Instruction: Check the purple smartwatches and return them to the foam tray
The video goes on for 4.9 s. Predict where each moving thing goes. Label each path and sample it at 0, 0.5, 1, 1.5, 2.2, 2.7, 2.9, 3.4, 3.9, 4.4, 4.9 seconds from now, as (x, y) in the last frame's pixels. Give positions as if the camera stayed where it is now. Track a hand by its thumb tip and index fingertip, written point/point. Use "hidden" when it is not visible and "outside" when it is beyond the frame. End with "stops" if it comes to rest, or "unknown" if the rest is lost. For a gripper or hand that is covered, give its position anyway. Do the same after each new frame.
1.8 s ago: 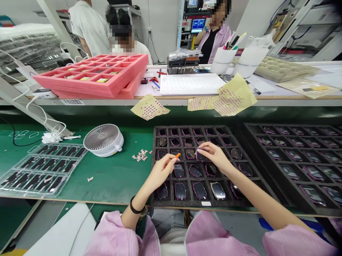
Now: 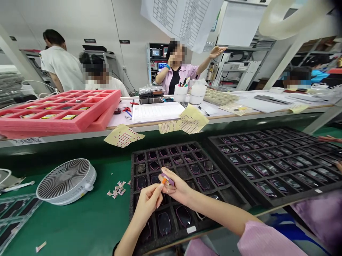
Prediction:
orange pry stick: (162, 183) (145, 184) (117, 192) (137, 189) (169, 187) (163, 187) (159, 188) (116, 193) (127, 185) (165, 187) (168, 183)
purple smartwatch: (168, 181) (171, 176) (184, 172) stops
purple smartwatch: (195, 169) (195, 169) (196, 169) (196, 170) (173, 180) (172, 182) (170, 190) (195, 167) (197, 170) stops
purple smartwatch: (208, 164) (208, 164) (208, 164) (208, 164) (208, 164) (208, 164) (208, 164) (208, 164) (209, 166) (183, 173) (173, 179)
left hand: (163, 184)/(165, 195) (152, 183)/(150, 194) (122, 191)/(120, 194) (140, 190)/(141, 191) (168, 188)/(172, 201) (165, 187)/(168, 201) (168, 185)/(167, 196) (122, 190)/(123, 199) (126, 189)/(129, 188) (164, 188)/(169, 196) (168, 185)/(170, 198)
right hand: (162, 170)/(165, 174) (168, 166)/(170, 168) (181, 166)/(182, 170) (189, 166)/(196, 166) (167, 172)/(170, 175) (165, 174)/(170, 179) (162, 179)/(164, 178) (192, 164)/(191, 166) (204, 163)/(210, 167) (182, 166)/(182, 166) (168, 168)/(170, 174)

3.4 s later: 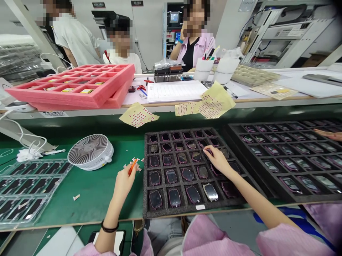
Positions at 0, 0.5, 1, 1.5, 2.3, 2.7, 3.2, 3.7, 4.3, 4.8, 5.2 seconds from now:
orange pry stick: (131, 167) (141, 162) (179, 167) (182, 164) (175, 166) (136, 165) (158, 153) (150, 157) stops
purple smartwatch: (224, 152) (224, 153) (200, 156) (189, 161) (186, 166) (214, 151) (222, 152) (225, 156) stops
stack of purple smartwatches: hidden hidden hidden hidden hidden hidden hidden (155, 180) (160, 175) (174, 176) (171, 176)
left hand: (136, 165)/(137, 173) (140, 165)/(142, 164) (177, 168)/(181, 176) (183, 166)/(183, 178) (188, 166)/(184, 174) (141, 165)/(136, 174) (160, 153)/(160, 149) (157, 187)/(161, 180) (165, 175)/(165, 169) (177, 183)/(177, 173) (172, 182)/(176, 172)
right hand: (206, 149)/(205, 151) (219, 149)/(225, 155) (198, 150)/(198, 150) (184, 150)/(185, 156) (180, 156)/(181, 158) (210, 145)/(211, 145) (218, 149)/(217, 150) (228, 162)/(224, 157) (236, 176)/(232, 173) (239, 177)/(235, 174) (240, 178)/(235, 175)

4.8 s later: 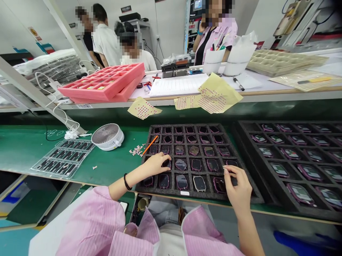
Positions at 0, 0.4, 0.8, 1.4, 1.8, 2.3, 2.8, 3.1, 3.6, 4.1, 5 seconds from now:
stack of purple smartwatches: (166, 163) (165, 163) (180, 163) (191, 159) (196, 157) (196, 163) (197, 163) (189, 162) (174, 160) (170, 159) (165, 162)
left hand: (167, 169)/(169, 161) (164, 168)/(169, 160) (180, 167)/(179, 160) (190, 163)/(196, 156) (199, 165)/(202, 157) (194, 167)/(201, 161) (195, 167)/(203, 161) (183, 170)/(197, 165) (139, 149)/(142, 149) (143, 148)/(143, 150) (158, 155)/(159, 161)
right hand: (226, 171)/(223, 169) (226, 172)/(223, 169) (227, 173)/(223, 170) (228, 174)/(225, 171) (226, 172)/(223, 170) (223, 172)/(220, 170) (216, 171)/(215, 166) (184, 171)/(187, 155) (178, 152)/(166, 152) (174, 152)/(164, 151) (165, 159)/(168, 150)

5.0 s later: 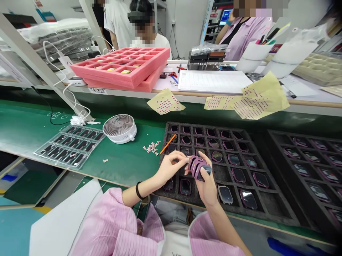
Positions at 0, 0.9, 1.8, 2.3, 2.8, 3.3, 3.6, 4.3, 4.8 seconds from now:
stack of purple smartwatches: (198, 168) (201, 167) (197, 174) (196, 181) (186, 188) (191, 179) (193, 174) (200, 167) (198, 166)
left hand: (190, 159)/(187, 165) (156, 155)/(156, 156) (183, 179)/(190, 183) (186, 184)/(189, 190) (185, 190)/(176, 184) (155, 150)/(154, 149) (152, 151)/(152, 151) (193, 165)/(192, 160) (197, 171)/(198, 158)
right hand: (200, 166)/(199, 154) (206, 162)/(200, 153) (195, 164)/(184, 166) (194, 170)/(187, 178) (183, 180)/(176, 180) (192, 170)/(182, 165) (196, 165)/(185, 161) (200, 165)/(201, 153) unknown

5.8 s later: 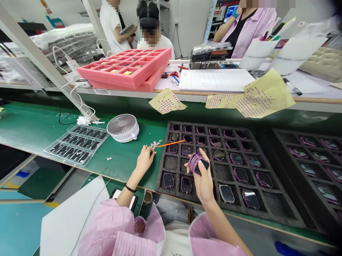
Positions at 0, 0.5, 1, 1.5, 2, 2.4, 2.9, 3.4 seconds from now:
stack of purple smartwatches: (198, 164) (196, 165) (200, 166) (206, 166) (205, 165) (198, 165) (202, 172) (220, 170)
left hand: (154, 153)/(154, 153) (188, 162)/(187, 157) (198, 162)/(198, 159) (200, 177)/(204, 161) (196, 170)/(211, 154) (200, 171)/(204, 158) (207, 182)/(211, 164) (197, 165)/(191, 155)
right hand: (198, 161)/(200, 149) (196, 162)/(198, 151) (199, 164)/(204, 151) (205, 164)/(207, 151) (199, 162)/(213, 147) (199, 168)/(207, 147) (200, 174)/(196, 165) (216, 171)/(211, 161)

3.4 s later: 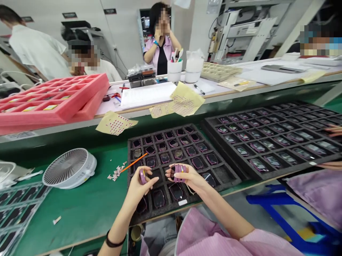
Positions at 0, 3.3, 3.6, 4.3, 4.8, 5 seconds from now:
stack of purple smartwatches: (178, 173) (184, 172) (187, 177) (186, 177) (178, 179) (170, 181)
right hand: (174, 176)/(170, 167) (180, 179)/(176, 166) (183, 185)/(178, 170) (183, 187)/(178, 169) (171, 185)/(171, 171) (162, 188)/(161, 174)

